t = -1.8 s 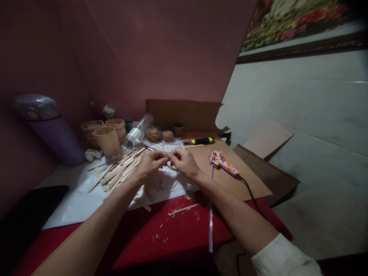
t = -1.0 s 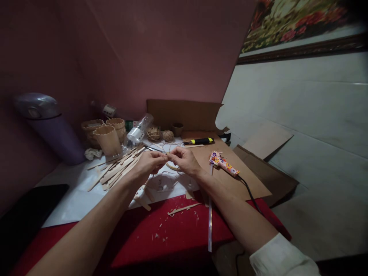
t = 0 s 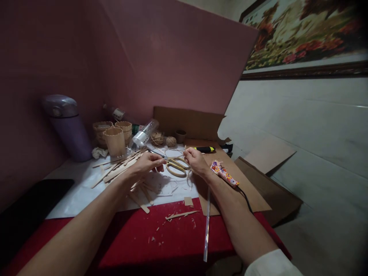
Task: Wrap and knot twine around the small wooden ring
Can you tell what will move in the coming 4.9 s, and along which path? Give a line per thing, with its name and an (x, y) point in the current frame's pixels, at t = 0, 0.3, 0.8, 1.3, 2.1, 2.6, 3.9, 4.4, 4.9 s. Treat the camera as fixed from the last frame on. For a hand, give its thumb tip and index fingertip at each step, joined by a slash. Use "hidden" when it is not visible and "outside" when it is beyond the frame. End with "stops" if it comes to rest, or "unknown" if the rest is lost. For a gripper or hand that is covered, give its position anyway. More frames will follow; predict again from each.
left hand: (168, 159)/(166, 165) (170, 160)/(171, 168) (171, 162)/(169, 169) (168, 163)/(168, 165) (166, 160)/(168, 156) (175, 164)/(174, 164) (172, 162)/(170, 164) (173, 163)/(167, 166) (171, 163)/(166, 164)
right hand: (182, 151)/(185, 157) (178, 154)/(182, 161) (177, 151)/(183, 160) (179, 152)/(183, 157) (181, 152)/(184, 154) (172, 157)/(174, 160) (173, 161)/(175, 163) (173, 160)/(175, 161) (172, 164)/(172, 163)

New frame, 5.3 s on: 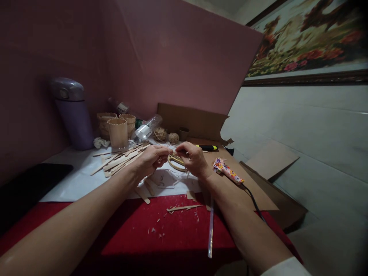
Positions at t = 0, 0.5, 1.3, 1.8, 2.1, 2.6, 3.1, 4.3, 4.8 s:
left hand: (174, 152)/(167, 154) (175, 152)/(169, 155) (175, 152)/(174, 154) (174, 151)/(174, 153) (172, 151)/(176, 150) (177, 150)/(175, 152) (176, 155)/(173, 157) (172, 157)/(172, 160) (174, 158)/(174, 160)
right hand: (178, 152)/(176, 153) (179, 152)/(175, 154) (179, 151)/(177, 151) (179, 148)/(179, 149) (179, 148)/(179, 148) (177, 148)/(178, 150) (191, 137)/(186, 138) (179, 153)/(177, 157) (177, 157)/(173, 160)

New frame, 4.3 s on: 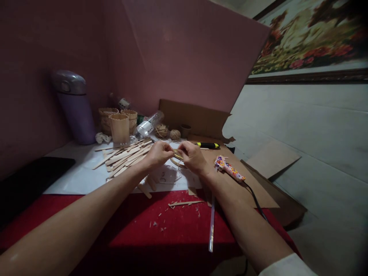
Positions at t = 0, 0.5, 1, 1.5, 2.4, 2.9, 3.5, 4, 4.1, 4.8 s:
short piece of jute twine: (175, 151) (175, 152) (175, 151) (177, 152) (179, 149) (174, 148) (175, 148) (176, 148) (177, 149) (180, 145)
left hand: (174, 154)/(173, 157) (175, 154)/(176, 157) (175, 151)/(170, 152) (178, 154)/(168, 153) (176, 151)/(169, 151) (174, 148)/(172, 149) (177, 148)/(175, 150) (177, 149)/(175, 153) (178, 150)/(176, 152) (178, 147)/(172, 149)
right hand: (180, 149)/(179, 153) (178, 154)/(175, 156) (180, 151)/(177, 154) (182, 151)/(178, 148) (189, 138)/(185, 139) (178, 152)/(176, 154) (178, 148)/(177, 150) (178, 149)/(178, 151) (178, 149)/(178, 151) (198, 145)/(195, 146)

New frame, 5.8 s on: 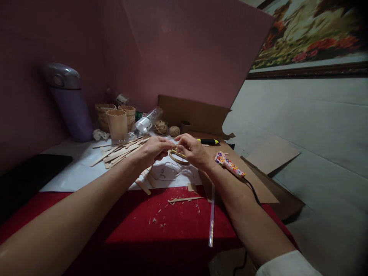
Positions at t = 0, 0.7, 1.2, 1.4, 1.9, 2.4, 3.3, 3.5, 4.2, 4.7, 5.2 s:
left hand: (177, 146)/(173, 149) (177, 146)/(169, 148) (173, 143)/(162, 143) (174, 143)/(164, 144) (174, 144)/(165, 144) (173, 145)/(161, 144) (172, 144)/(162, 145) (172, 143)/(160, 145) (179, 145)/(175, 146) (179, 147)/(174, 149) (177, 149)/(173, 151)
right hand: (178, 147)/(180, 150) (178, 144)/(179, 148) (176, 144)/(178, 147) (175, 147)/(174, 148) (177, 147)/(175, 150) (176, 146)/(176, 151) (175, 147)/(176, 151) (175, 150)/(176, 153) (177, 142)/(179, 147) (181, 144)/(180, 148) (182, 144)/(175, 143)

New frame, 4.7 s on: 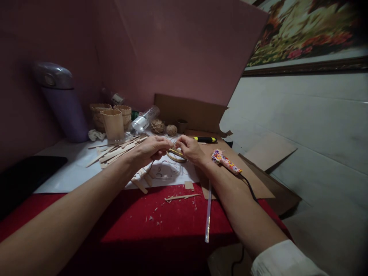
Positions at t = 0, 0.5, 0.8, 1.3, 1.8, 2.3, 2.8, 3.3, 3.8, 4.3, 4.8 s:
left hand: (175, 146)/(169, 148) (173, 148)/(169, 149) (173, 149)/(169, 151) (173, 149)/(167, 151) (173, 145)/(169, 148) (171, 143)/(168, 146) (173, 147)/(164, 147) (170, 143)/(161, 143) stops
right hand: (177, 143)/(177, 147) (178, 142)/(171, 142) (175, 144)/(176, 147) (177, 146)/(175, 149) (172, 144)/(175, 146) (172, 144)/(176, 145) (172, 143)/(176, 144) (175, 145)/(178, 146) (175, 138)/(176, 144) (181, 133)/(181, 137) (171, 144)/(175, 145)

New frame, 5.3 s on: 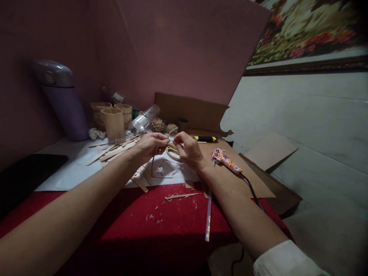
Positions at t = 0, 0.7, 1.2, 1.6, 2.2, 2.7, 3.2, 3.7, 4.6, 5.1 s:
left hand: (171, 143)/(169, 141) (170, 143)/(168, 141) (172, 145)/(171, 145) (175, 143)/(171, 144) (170, 141)/(166, 142) (173, 144)/(169, 145) (175, 148)/(170, 151) (175, 149)/(168, 151) (172, 143)/(170, 145) (169, 140)/(162, 141)
right hand: (176, 142)/(175, 144) (173, 144)/(172, 145) (175, 142)/(175, 144) (174, 142)/(174, 144) (187, 131)/(186, 136) (177, 136)/(175, 138) (173, 141)/(176, 144) (172, 140)/(177, 146) (175, 139)/(178, 144) (183, 132)/(183, 137)

